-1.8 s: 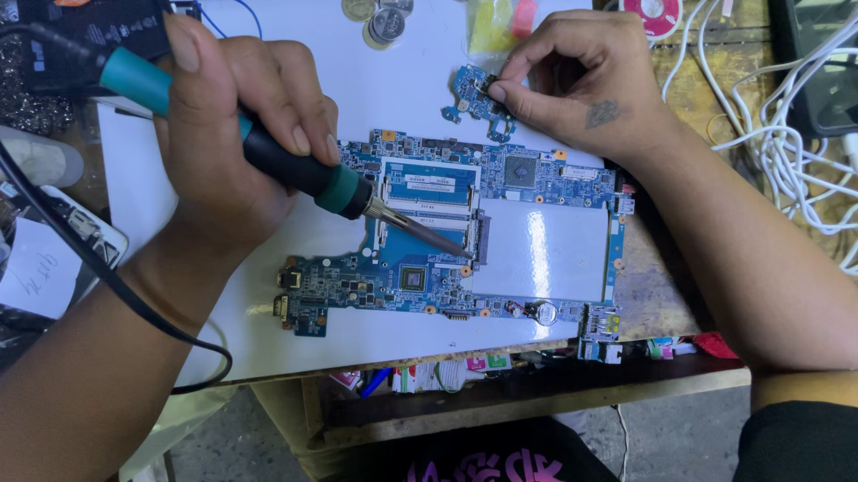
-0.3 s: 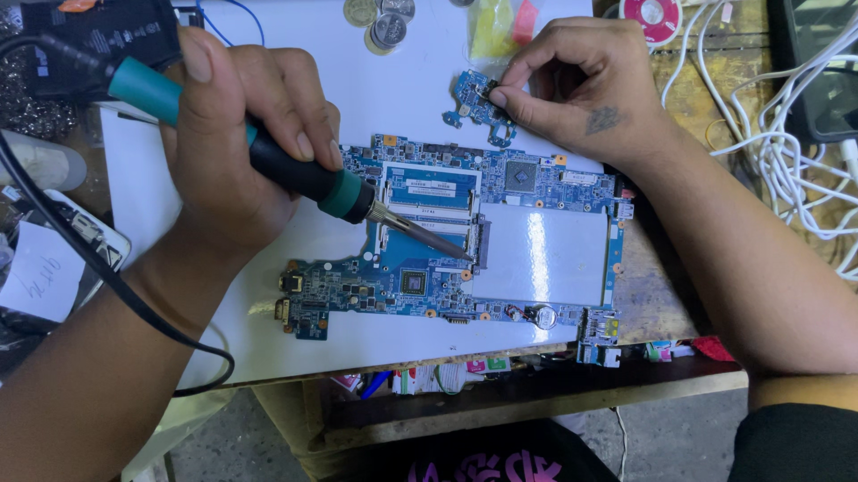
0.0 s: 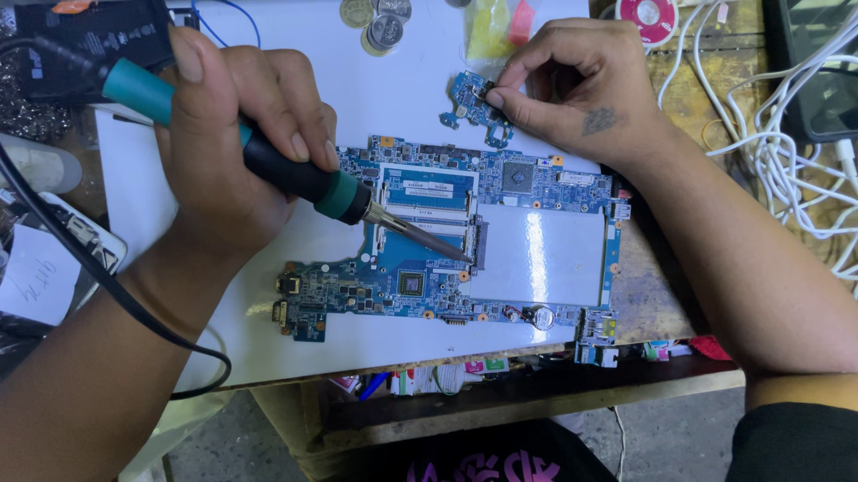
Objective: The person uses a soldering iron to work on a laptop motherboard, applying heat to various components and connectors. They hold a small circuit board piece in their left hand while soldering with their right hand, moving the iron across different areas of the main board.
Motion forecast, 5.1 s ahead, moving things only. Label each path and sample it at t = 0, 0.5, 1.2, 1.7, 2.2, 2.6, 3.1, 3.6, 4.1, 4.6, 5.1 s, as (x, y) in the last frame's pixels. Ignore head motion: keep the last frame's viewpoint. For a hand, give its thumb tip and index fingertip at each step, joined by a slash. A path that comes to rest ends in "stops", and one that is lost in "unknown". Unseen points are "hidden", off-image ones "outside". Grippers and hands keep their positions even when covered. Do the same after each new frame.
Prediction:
teal and black soldering iron: (282, 169) (283, 166) (286, 169) (287, 165) (293, 202) (304, 195) (291, 157) (286, 174) (271, 151) stops
left hand: (184, 48)/(276, 165) (179, 52)/(278, 161) (193, 56)/(284, 162) (198, 53)/(283, 159) (218, 125)/(296, 187) (277, 106)/(303, 177) (248, 61)/(302, 152) (205, 59)/(266, 168) (174, 18)/(249, 144) (188, 28)/(253, 143) (192, 28)/(255, 147)

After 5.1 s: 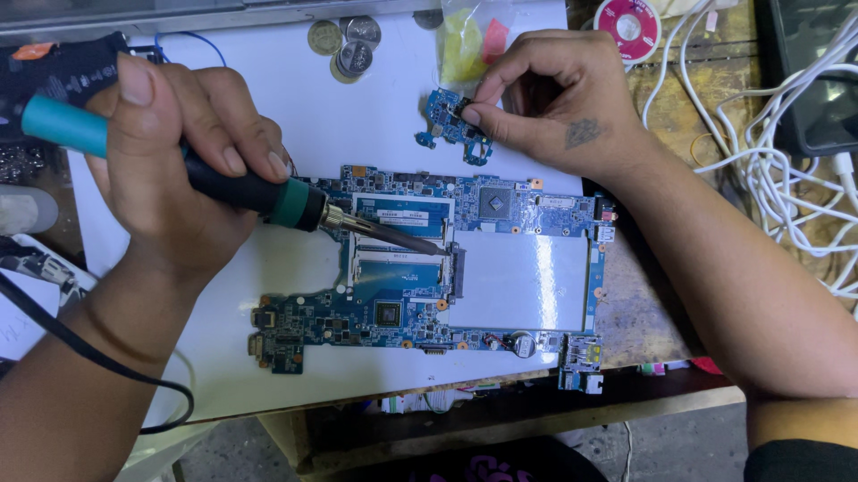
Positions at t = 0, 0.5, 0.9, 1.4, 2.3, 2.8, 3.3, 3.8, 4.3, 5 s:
teal and black soldering iron: (233, 189) (238, 187) (242, 195) (236, 192) (246, 200) (219, 164) (208, 135) (201, 132) (208, 136) (211, 140)
left hand: (133, 77)/(217, 180) (126, 78)/(216, 178) (142, 88)/(222, 187) (134, 81)/(214, 184) (149, 91)/(224, 193) (96, 60)/(186, 165) (71, 27)/(173, 124) (56, 15)/(173, 110) (70, 17)/(185, 116) (70, 18)/(185, 117)
right hand: (471, 117)/(490, 108) (472, 119)/(489, 110) (471, 119)/(485, 106) (468, 119)/(487, 110) (471, 120)/(486, 106) (473, 116)/(482, 100) stops

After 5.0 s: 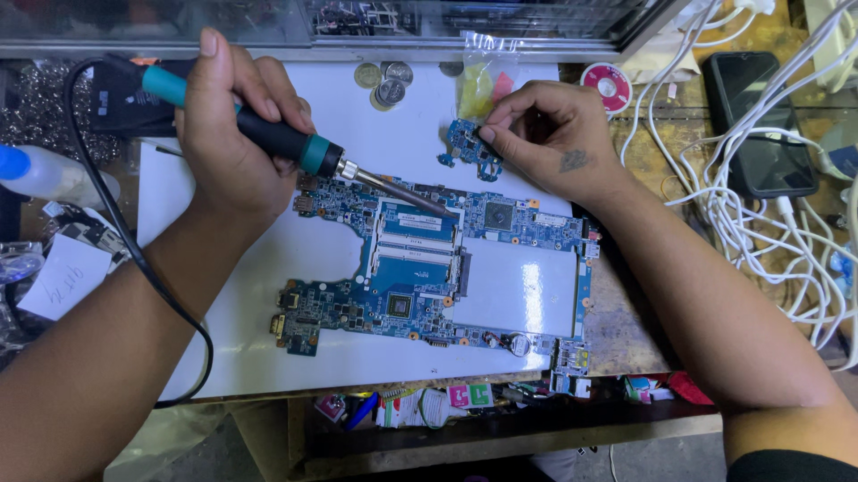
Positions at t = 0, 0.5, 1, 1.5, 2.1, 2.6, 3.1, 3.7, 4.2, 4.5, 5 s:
teal and black soldering iron: (277, 139) (285, 152) (296, 174) (301, 174) (303, 180) (305, 184) (311, 192) (315, 196) (313, 200) (314, 204) (325, 236)
left hand: (198, 38)/(259, 121) (213, 56)/(267, 134) (235, 73)/(280, 161) (243, 79)/(287, 163) (250, 83)/(291, 168) (250, 85)/(287, 171) (259, 97)/(295, 187) (263, 103)/(298, 189) (264, 109)/(295, 195) (265, 117)/(298, 198) (296, 185)/(309, 241)

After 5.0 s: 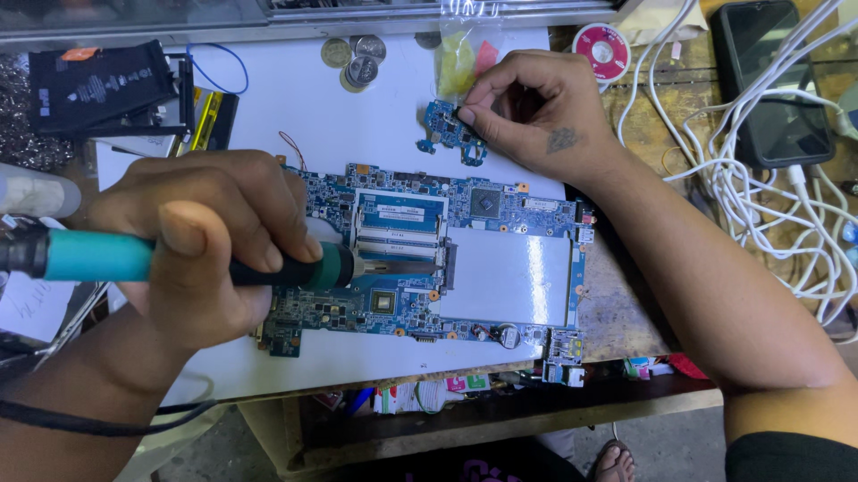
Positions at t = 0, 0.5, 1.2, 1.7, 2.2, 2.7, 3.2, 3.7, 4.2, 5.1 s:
teal and black soldering iron: (257, 269) (244, 252) (250, 260) (244, 232) (251, 227) (246, 221) stops
left hand: (193, 226)/(249, 267) (161, 196)/(239, 241) (178, 209)/(245, 246) (143, 142)/(228, 220) (160, 128)/(239, 223) (158, 118)/(235, 211) (162, 108)/(239, 207) (167, 114)/(242, 207) (164, 117)/(240, 206) (160, 115)/(238, 207)

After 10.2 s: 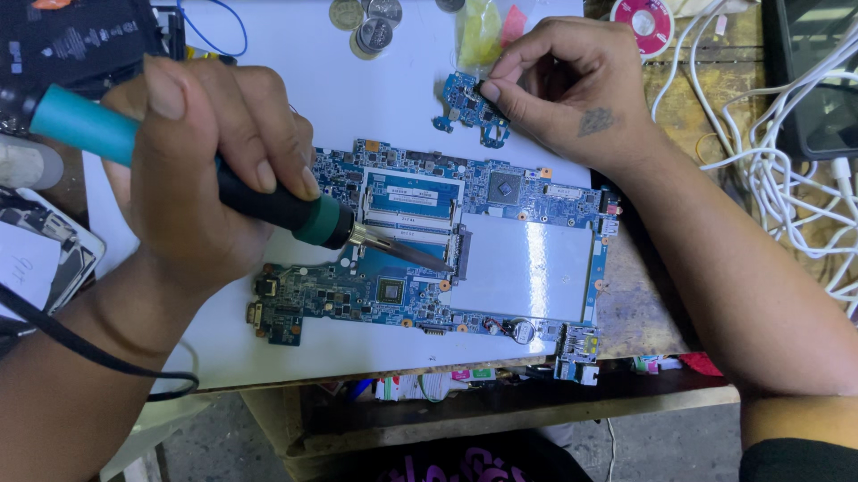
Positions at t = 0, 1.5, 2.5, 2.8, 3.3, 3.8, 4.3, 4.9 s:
teal and black soldering iron: (259, 201) (251, 178) (253, 189) (243, 198) (232, 191) (242, 194) (251, 189) (255, 187)
left hand: (166, 83)/(249, 187) (154, 43)/(237, 163) (158, 52)/(231, 169) (147, 66)/(232, 185) (127, 58)/(210, 175) (140, 64)/(231, 178) (146, 50)/(230, 174) (154, 56)/(235, 169)

